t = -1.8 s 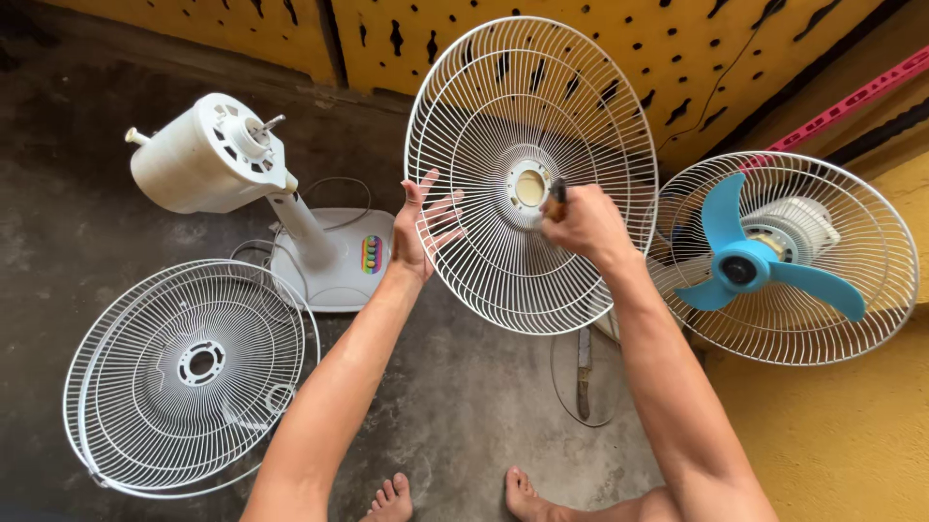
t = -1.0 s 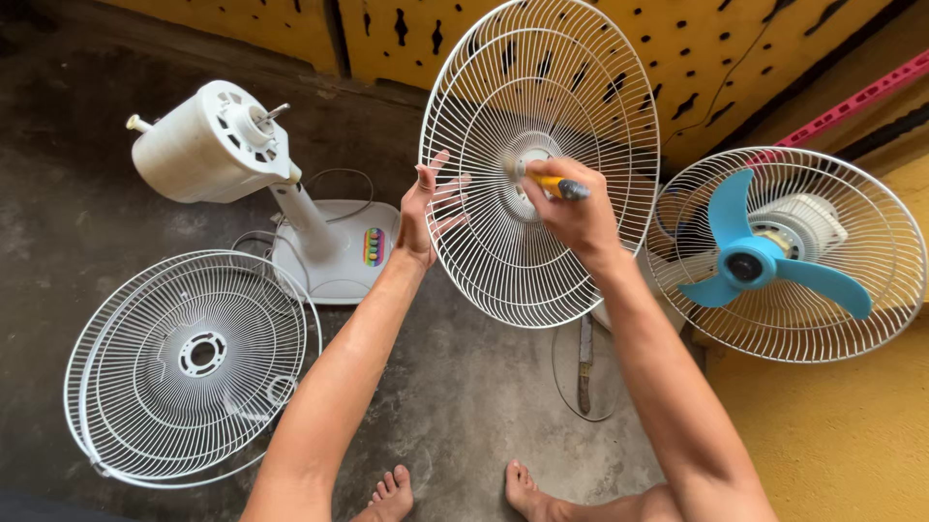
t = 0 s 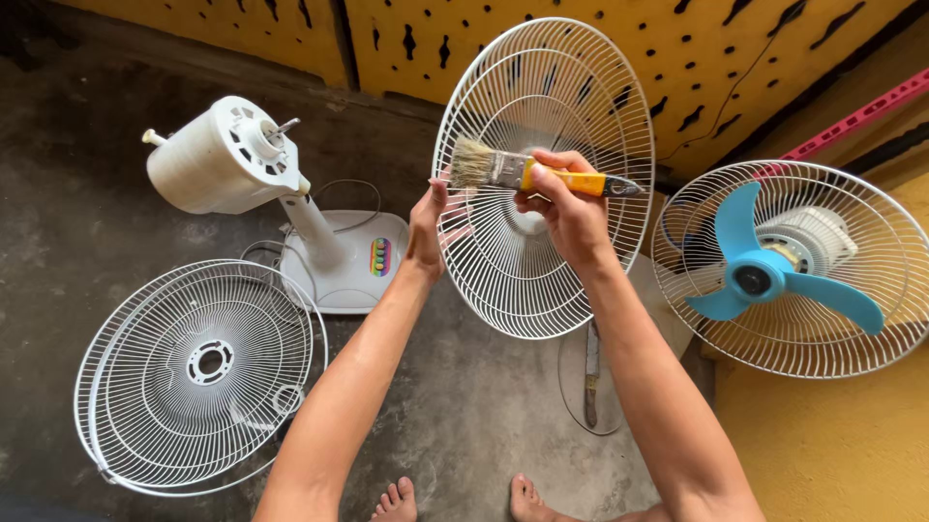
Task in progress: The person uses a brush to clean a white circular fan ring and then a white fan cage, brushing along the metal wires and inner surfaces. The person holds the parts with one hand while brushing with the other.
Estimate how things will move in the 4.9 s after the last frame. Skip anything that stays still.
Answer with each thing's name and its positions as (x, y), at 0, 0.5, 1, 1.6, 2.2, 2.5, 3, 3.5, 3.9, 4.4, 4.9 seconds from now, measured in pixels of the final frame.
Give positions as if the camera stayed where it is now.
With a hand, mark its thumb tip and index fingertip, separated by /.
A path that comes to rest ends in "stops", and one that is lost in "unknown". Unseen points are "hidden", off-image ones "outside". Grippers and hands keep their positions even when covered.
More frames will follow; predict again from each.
white wire fan grille with cream hub: (541, 188) (549, 174) (543, 181) (522, 182) (521, 167) (518, 161) (520, 168) (521, 161) (527, 171) (535, 168) (532, 161)
paintbrush with yellow and black handle: (540, 175) (519, 200) (546, 207) (554, 215) (513, 258) (511, 229) (523, 246) (523, 256) (532, 255) (555, 237) (574, 211)
left hand: (433, 182)/(452, 168) (431, 175)/(453, 162) (417, 181)/(435, 169) (408, 179)/(426, 165) (390, 175)/(417, 160) (387, 175)/(414, 156) (392, 174)/(419, 156) (391, 168)/(418, 147) stops
right hand: (534, 183)/(532, 173) (515, 200)/(515, 184) (521, 202)/(528, 189) (530, 230)/(532, 220) (511, 261)/(514, 258) (500, 241)/(503, 238) (515, 255)/(514, 251) (517, 270)/(513, 261) (528, 273)/(517, 257) (551, 247)/(539, 231) (562, 209)/(551, 196)

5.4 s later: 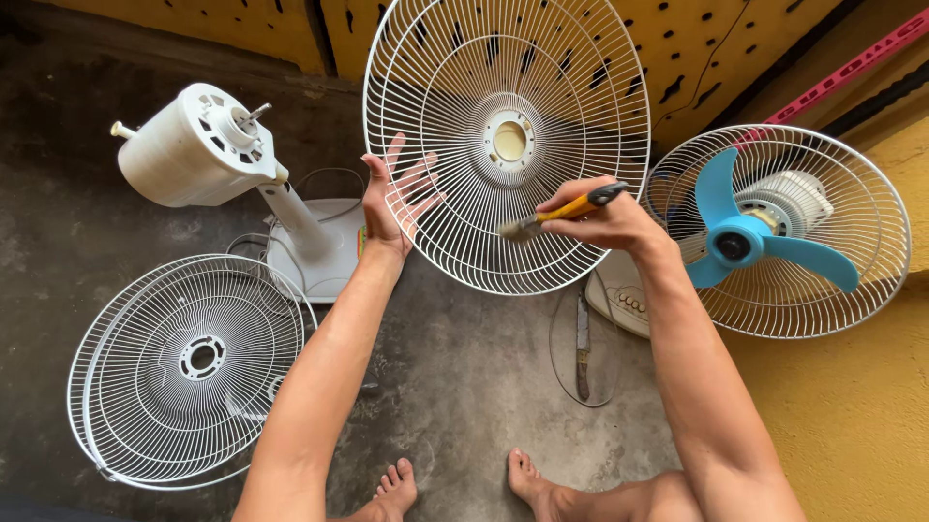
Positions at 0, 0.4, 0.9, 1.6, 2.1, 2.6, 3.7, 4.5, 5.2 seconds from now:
white wire fan grille with cream hub: (508, 139) (518, 135) (510, 133) (520, 134) (523, 136) (529, 130) (522, 150) (523, 159) (528, 168)
paintbrush with yellow and black handle: (559, 213) (552, 183) (536, 243) (537, 209) (561, 227) (549, 223) (570, 239) (583, 230) (590, 178)
right hand: (548, 232)/(541, 215) (541, 187)/(535, 171) (525, 257)/(525, 242) (526, 220)/(526, 209) (552, 245)/(558, 230) (539, 233)/(551, 222) (556, 242)/(559, 232) (564, 238)/(572, 233) (558, 181)/(567, 179)

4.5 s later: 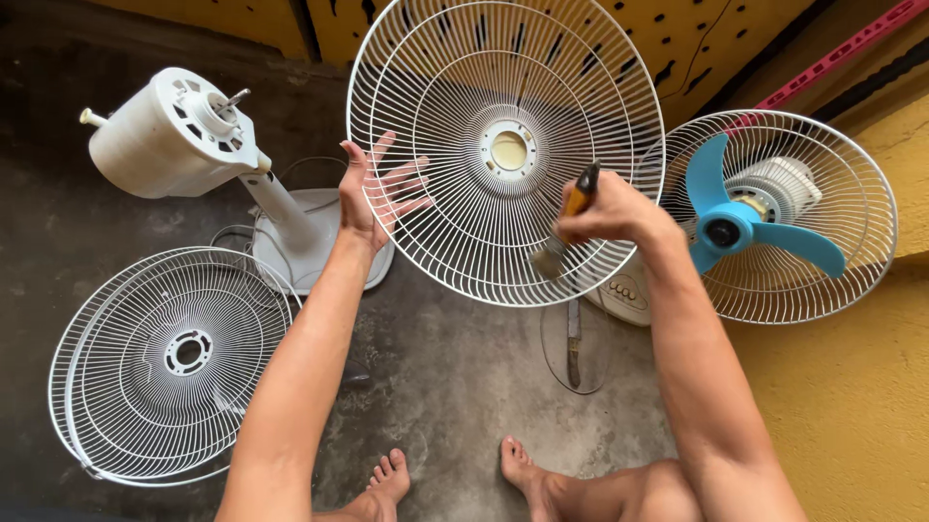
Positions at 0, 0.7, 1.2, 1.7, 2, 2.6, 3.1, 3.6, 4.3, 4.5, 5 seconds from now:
white wire fan grille with cream hub: (507, 148) (511, 157) (521, 155) (524, 156) (518, 148) (500, 148) (494, 168) (485, 159) (492, 193) (489, 209) (506, 200)
paintbrush with yellow and black handle: (569, 219) (574, 165) (558, 177) (547, 173) (547, 196) (541, 220) (528, 213) (520, 184) (496, 203) (471, 181) (489, 179)
left hand: (340, 144)/(391, 134) (348, 143)/(396, 136) (355, 142)/(404, 126) (369, 145)/(413, 129) (356, 138)/(402, 124) (359, 158)/(389, 154) (395, 182)/(401, 165) (381, 200)/(385, 172) (367, 216)/(392, 199) (373, 218)/(396, 203) (389, 213)/(404, 188)
right hand: (549, 227)/(558, 222) (542, 169)/(551, 167) (548, 173)/(558, 175) (542, 170)/(555, 168) (535, 195)/(544, 192) (526, 221)/(527, 212) (514, 223)/(513, 211) (502, 199)/(507, 185) (469, 208)/(472, 195) (466, 185)/(469, 174) (480, 189)/(485, 184)

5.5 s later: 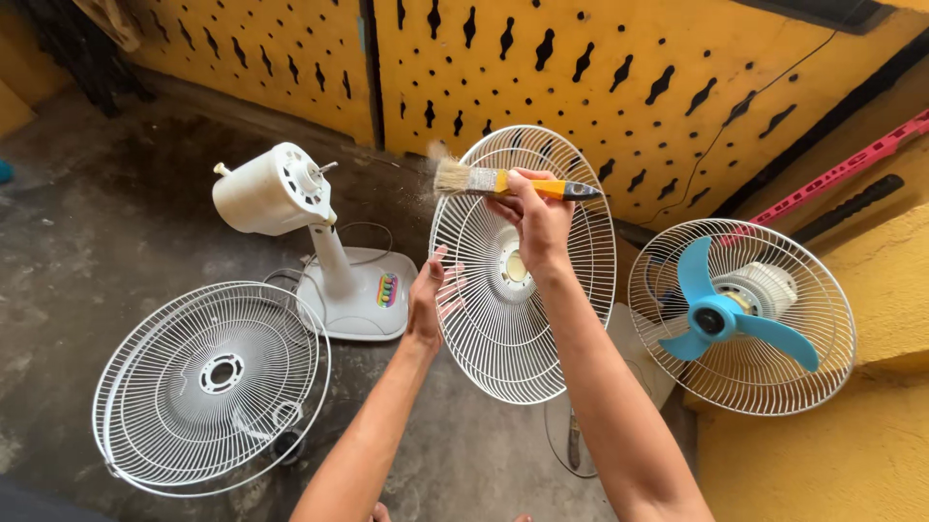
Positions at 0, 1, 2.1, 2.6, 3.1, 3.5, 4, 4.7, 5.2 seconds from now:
white wire fan grille with cream hub: (520, 265) (539, 291) (557, 306) (551, 308) (534, 299) (530, 295) (535, 288) (542, 292) (542, 293)
paintbrush with yellow and black handle: (515, 183) (552, 256) (565, 207) (560, 231) (502, 266) (520, 286) (510, 289) (572, 253) (613, 242)
left hand: (433, 259)/(443, 247) (452, 268)/(461, 262) (430, 250)/(465, 255) (430, 255)/(461, 257) (425, 250)/(450, 249) (422, 253)/(445, 249) (427, 258)/(448, 252) (432, 266)/(453, 257) (421, 269)/(451, 260)
right hand: (507, 187)/(506, 183) (536, 250)/(537, 247) (538, 218)/(540, 215) (538, 230)/(535, 225) (503, 258)/(499, 250) (519, 268)/(519, 265) (522, 290)/(519, 272) (570, 253)/(567, 238) (607, 231)/(613, 222)

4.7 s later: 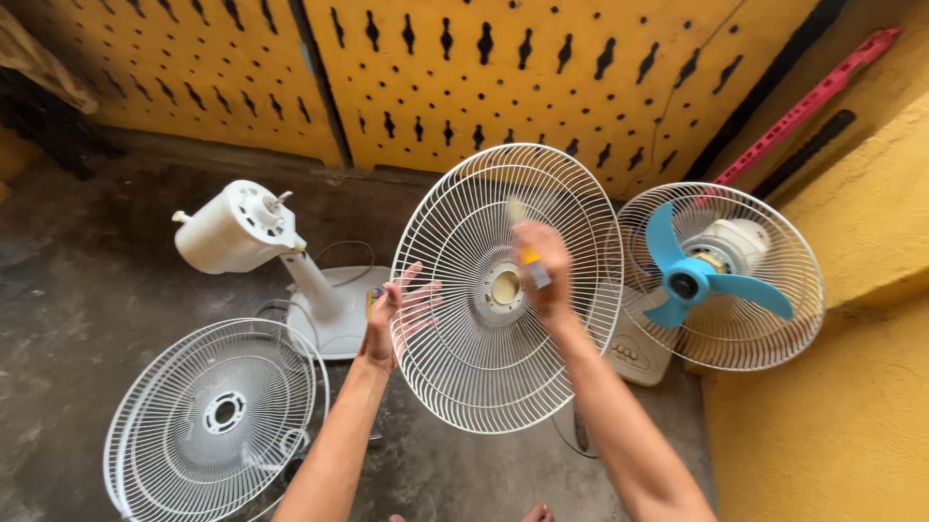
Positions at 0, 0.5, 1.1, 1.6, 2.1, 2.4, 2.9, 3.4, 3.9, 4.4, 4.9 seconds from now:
white wire fan grille with cream hub: (505, 287) (506, 289) (503, 272) (493, 266) (492, 266) (496, 272) (483, 262) (477, 264) (475, 253) stops
paintbrush with yellow and black handle: (527, 245) (566, 228) (549, 237) (516, 267) (506, 253) (496, 279) (521, 292) (519, 305) (496, 326) (497, 339) (497, 362)
left hand: (388, 280)/(416, 266) (379, 285)/(414, 269) (402, 283)/(411, 258) (394, 291)/(402, 260) (405, 298)/(408, 262) (408, 299)/(412, 265) (401, 293)/(400, 265) (379, 287)/(395, 268) (366, 285)/(390, 264) (365, 282)/(386, 263) (358, 285)/(384, 266)
right hand: (525, 245)/(519, 231) (559, 217)/(562, 207) (535, 240)/(536, 231) (508, 249)/(511, 245) (493, 252)/(499, 248) (479, 276)/(484, 269) (495, 291)/(500, 289) (486, 307)/(494, 306) (486, 333)/(491, 331) (496, 339)/(500, 335) (499, 356)/(503, 350)

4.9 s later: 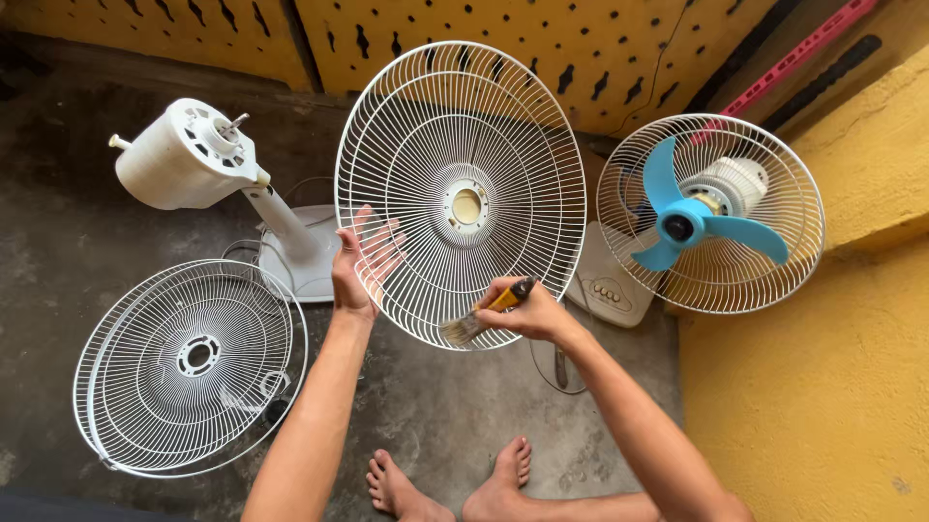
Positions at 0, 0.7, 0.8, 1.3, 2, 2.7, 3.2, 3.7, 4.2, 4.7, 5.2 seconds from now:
white wire fan grille with cream hub: (463, 200) (466, 215) (465, 200) (458, 194) (451, 198) (480, 208) (481, 210) (495, 202) (487, 204) (486, 199) (483, 195)
paintbrush with yellow and black handle: (488, 312) (572, 310) (564, 307) (563, 319) (455, 274) (496, 262) (488, 289) (512, 298) (534, 285) (506, 265) (466, 296)
left hand: (338, 229)/(366, 209) (320, 218)/(349, 200) (331, 247)/(356, 214) (376, 283)/(394, 257) (353, 283)/(381, 257) (362, 272)/(395, 248) (370, 271)/(397, 246) (372, 270)/(398, 238) (372, 270)/(394, 239) (370, 268)/(393, 238) (361, 259)/(389, 232)
right hand: (491, 306)/(494, 300) (557, 298)/(547, 291) (547, 293)/(536, 290) (546, 300)/(534, 311) (447, 275)/(449, 263) (488, 259)/(485, 242) (489, 293)/(479, 281) (494, 301)/(500, 302) (505, 287)/(513, 291) (488, 280)/(495, 265) (465, 294)/(456, 284)

